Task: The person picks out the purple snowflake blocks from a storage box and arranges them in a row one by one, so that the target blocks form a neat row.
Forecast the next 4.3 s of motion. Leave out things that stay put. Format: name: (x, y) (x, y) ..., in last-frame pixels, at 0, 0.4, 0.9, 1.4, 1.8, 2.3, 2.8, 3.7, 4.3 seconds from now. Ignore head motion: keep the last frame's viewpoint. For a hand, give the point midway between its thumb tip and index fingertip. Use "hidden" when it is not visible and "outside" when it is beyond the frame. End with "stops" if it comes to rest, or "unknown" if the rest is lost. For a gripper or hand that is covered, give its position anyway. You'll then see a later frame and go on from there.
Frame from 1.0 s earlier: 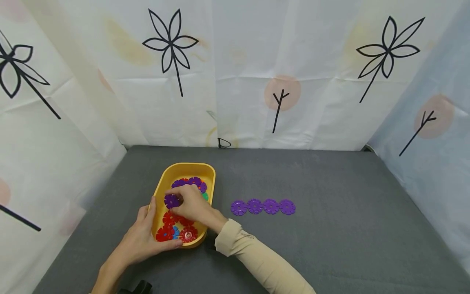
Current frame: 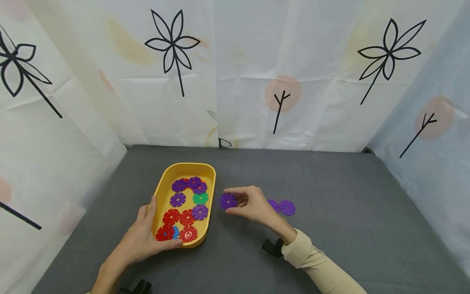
purple snowflake block: (228, 201) (276, 201) (305, 206) stops
right hand: (224, 203) (273, 203) (302, 208) (286, 202) (231, 194) (167, 205) (167, 212) (176, 212) (174, 211)

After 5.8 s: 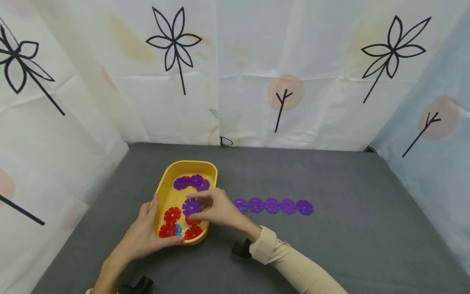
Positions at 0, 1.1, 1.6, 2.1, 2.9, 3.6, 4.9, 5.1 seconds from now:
purple snowflake block: (191, 207) (268, 220) (309, 213) (322, 206) stops
right hand: (185, 210) (264, 221) (304, 215) (319, 209) (299, 199) (221, 203) (195, 218) (196, 217)

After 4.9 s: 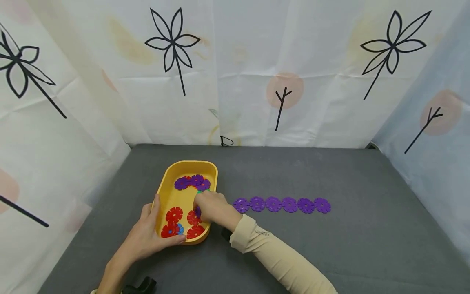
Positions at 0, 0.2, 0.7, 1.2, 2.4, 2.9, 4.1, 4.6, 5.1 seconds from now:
purple snowflake block: (198, 212) (198, 211) (197, 211) (197, 211) (196, 199) (219, 198) (329, 199) (338, 201) (337, 204)
right hand: (196, 218) (197, 216) (196, 215) (194, 215) (188, 200) (212, 198) (325, 199) (336, 202) (334, 204)

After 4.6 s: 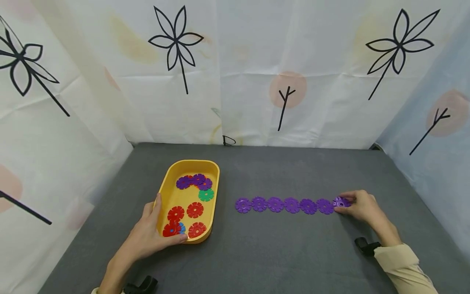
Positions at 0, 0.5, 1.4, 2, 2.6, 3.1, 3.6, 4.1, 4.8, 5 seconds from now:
purple snowflake block: (199, 179) (199, 179) (199, 179) (199, 179) (198, 180) (192, 187) (192, 194) stops
right hand: (339, 203) (336, 205) (295, 189) (228, 184) (189, 184) (191, 194) (190, 198) (187, 195) stops

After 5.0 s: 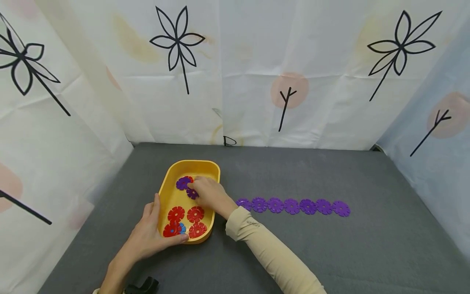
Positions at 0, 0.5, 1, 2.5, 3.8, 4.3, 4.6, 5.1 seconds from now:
purple snowflake block: (192, 193) (191, 189) (191, 196) (310, 193) (351, 208) stops
right hand: (188, 194) (183, 190) (188, 196) (310, 192) (349, 209) (344, 205) (329, 196) (258, 179)

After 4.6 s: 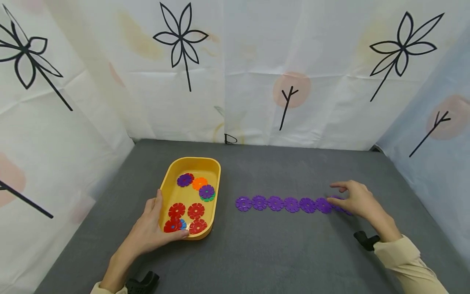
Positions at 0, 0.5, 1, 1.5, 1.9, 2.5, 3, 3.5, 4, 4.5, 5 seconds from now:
purple snowflake block: (206, 191) (206, 191) (206, 191) (202, 193) (199, 195) (195, 198) (194, 200) (193, 201) (192, 202) (192, 199) (194, 198)
right hand: (329, 195) (259, 177) (202, 185) (190, 192) (194, 199) (192, 203) (192, 207) (191, 203) (187, 205) (186, 201) (188, 201)

